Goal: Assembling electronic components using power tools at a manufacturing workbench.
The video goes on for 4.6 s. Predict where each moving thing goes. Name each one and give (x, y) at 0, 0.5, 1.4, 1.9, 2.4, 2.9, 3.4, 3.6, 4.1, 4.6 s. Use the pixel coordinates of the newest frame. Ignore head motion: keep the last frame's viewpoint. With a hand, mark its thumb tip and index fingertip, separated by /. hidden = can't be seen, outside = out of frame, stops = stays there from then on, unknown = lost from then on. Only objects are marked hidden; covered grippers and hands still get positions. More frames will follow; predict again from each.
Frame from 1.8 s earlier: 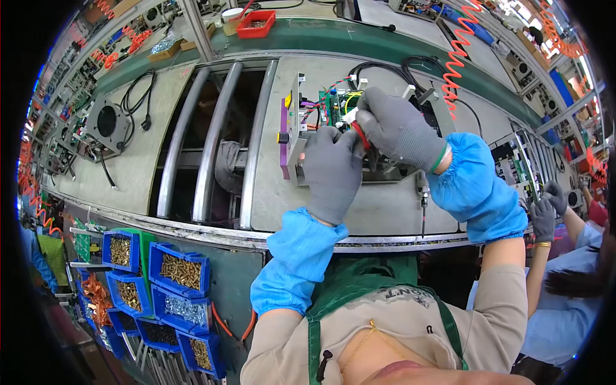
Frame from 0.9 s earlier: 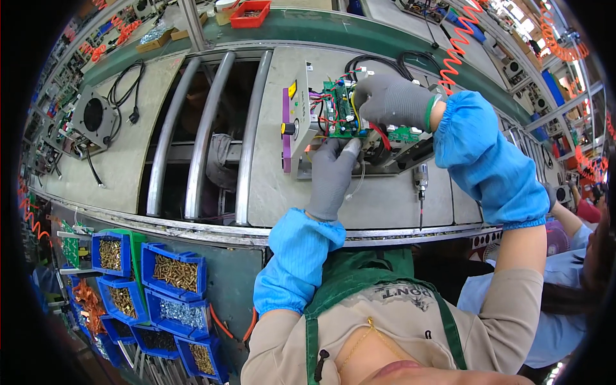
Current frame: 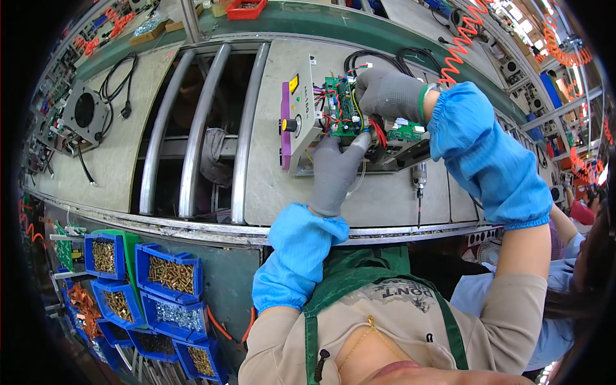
silver pneumatic screwdriver: (419, 175) (419, 175) (419, 175) (403, 188) (402, 199) (377, 243) (370, 257) (364, 264) (357, 275) (364, 289)
brass screw: hidden hidden hidden hidden hidden hidden hidden hidden (264, 225) (243, 231)
left hand: (365, 138)/(361, 134) (367, 123)/(342, 110) (356, 184)/(349, 172) (376, 261)/(377, 258) (364, 259)/(359, 241) (154, 286)/(152, 279) (163, 259)/(161, 253) (201, 252)/(200, 238) (245, 223)/(250, 215) (265, 311)/(241, 285)
right hand: (367, 107)/(365, 104) (374, 116)/(375, 112) (430, 200)/(422, 194) (393, 196)/(392, 181) (407, 209)/(405, 193) (398, 217)/(369, 236) (392, 246)/(358, 223) (387, 272)/(352, 223) (376, 292)/(344, 238) (391, 301)/(346, 227)

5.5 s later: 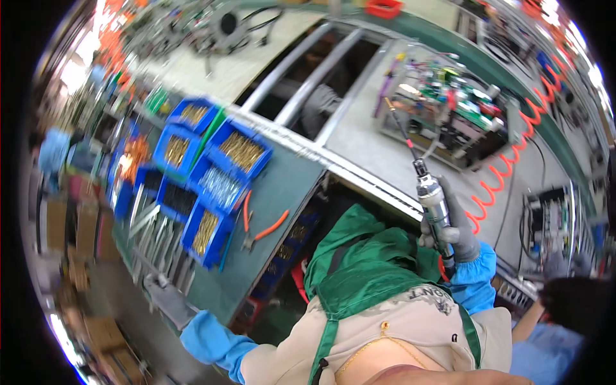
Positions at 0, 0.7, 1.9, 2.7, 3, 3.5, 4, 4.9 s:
silver pneumatic screwdriver: (435, 210) (498, 260) (492, 253) (472, 269) (449, 256) (454, 261) (478, 251) (488, 228)
long metal brace bar: (154, 272) (468, 116) (462, 105) (467, 107) (467, 107) (467, 107) (459, 103) (463, 103)
brass screw: (389, 103) hidden hidden hidden (455, 174) (465, 171) (502, 152) (502, 129)
left hand: (159, 276)/(154, 272) (485, 134)/(503, 131) (478, 117)/(491, 113) (462, 201)/(467, 199) (451, 164)/(458, 161) (465, 163)/(474, 155) (486, 124)/(498, 115) (488, 124)/(498, 122)
right hand: (443, 234)/(436, 180) (494, 284)/(515, 244) (490, 281)/(508, 239) (463, 285)/(484, 251) (439, 277)/(457, 237) (462, 285)/(456, 242) (482, 276)/(486, 232) (509, 233)/(492, 205)

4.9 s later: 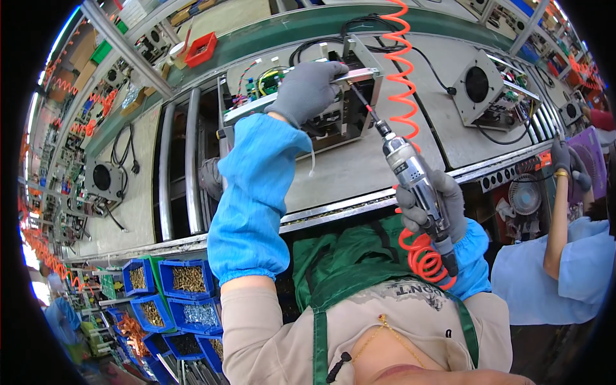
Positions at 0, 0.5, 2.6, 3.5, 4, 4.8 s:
silver pneumatic screwdriver: (414, 183) (415, 177) (394, 191) (389, 192) (388, 191) (402, 177)
long metal brace bar: (300, 90) (308, 87) (313, 94) (313, 88) stops
left hand: (339, 86)/(347, 73) (228, 242)/(222, 230) (342, 84)/(354, 74) (340, 90)/(352, 73) (342, 92)/(343, 78) (291, 108)/(233, 94)
right hand: (438, 171)/(401, 155) (430, 181)/(414, 143) (399, 200)/(394, 155) (394, 199)/(390, 153) (387, 204)/(384, 152) (404, 195)/(398, 144)

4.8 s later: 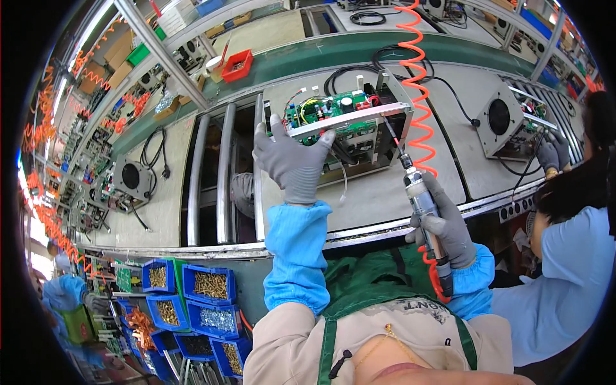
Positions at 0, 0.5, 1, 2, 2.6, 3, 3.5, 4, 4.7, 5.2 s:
silver pneumatic screwdriver: (424, 207) (459, 190) (455, 204) (383, 255) (384, 258) (379, 254) (404, 233) (421, 220) (448, 197) (444, 200)
brass screw: hidden hidden hidden (305, 205) (305, 219) (294, 204) (327, 157) (350, 142) (353, 135) (353, 136)
left hand: (326, 136)/(273, 118) (342, 139)/(306, 126) (253, 223)/(246, 212) (289, 205)/(305, 203) (306, 208)/(307, 218) (268, 239)/(274, 229) (216, 311)/(211, 311) (226, 203)/(227, 188) (337, 124)/(340, 125) (339, 124)/(340, 124)
right hand: (424, 223)/(422, 176) (466, 185)/(455, 154) (468, 209)/(456, 170) (395, 283)/(372, 233) (398, 285)/(370, 238) (397, 277)/(370, 226) (419, 266)/(396, 209) (429, 246)/(410, 193) (452, 229)/(426, 174) (440, 227)/(420, 169)

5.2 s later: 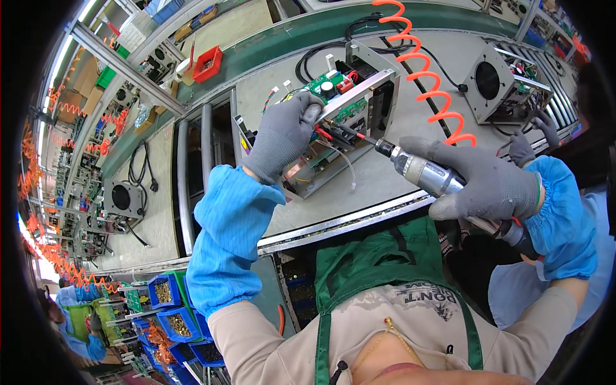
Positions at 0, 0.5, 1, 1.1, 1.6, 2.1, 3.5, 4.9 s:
open welder chassis with purple front panel: (323, 120) (323, 120) (323, 120) (323, 120) (323, 120) (323, 120) (323, 120) (312, 126)
silver pneumatic screwdriver: (438, 181) (422, 188) (373, 205) (371, 205) (373, 207) (379, 209) (363, 230) (420, 163)
long metal brace bar: (329, 107) (323, 108) (305, 115) (306, 117) (309, 117) (313, 114) (309, 115) (275, 80)
brass screw: (325, 120) (316, 121) (295, 131) hidden hidden hidden hidden hidden
left hand: (312, 108)/(315, 107) (299, 115)/(300, 113) (279, 117)/(282, 114) (284, 119)/(288, 115) (289, 120)/(298, 110) (294, 119)/(304, 104) (298, 134)/(303, 111) (225, 156)/(224, 138)
right hand: (436, 214)/(407, 147) (429, 221)/(403, 156) (398, 232)/(379, 166) (397, 233)/(381, 166) (397, 233)/(382, 171) (400, 234)/(383, 173) (390, 240)/(374, 179) (429, 157)/(415, 142)

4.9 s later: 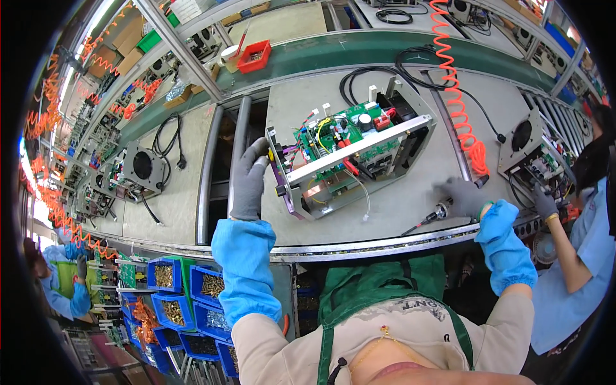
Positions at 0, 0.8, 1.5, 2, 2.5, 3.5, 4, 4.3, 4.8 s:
open welder chassis with purple front panel: (351, 149) (360, 128) (342, 149) (344, 147) stops
silver pneumatic screwdriver: (445, 208) (439, 204) (439, 204) (439, 204) (439, 204) (423, 235) (384, 294) (372, 309) (370, 303)
brass screw: hidden hidden hidden hidden hidden hidden hidden (210, 275) (306, 243)
left hand: (261, 158)/(264, 140) (299, 155)/(296, 143) (281, 141)/(277, 139) (299, 196)/(284, 194) (349, 220)/(345, 205) (338, 256)/(335, 243) (220, 283)/(218, 280) (214, 274)/(208, 271) (293, 242)/(301, 236)
right hand: (450, 200)/(440, 184) (415, 91)/(414, 84) (373, 225)/(400, 191) (416, 164)/(415, 136) (421, 194)/(424, 177) (436, 232)/(430, 218) (414, 262)/(394, 257) (407, 285)/(383, 256) (399, 303)/(372, 255)

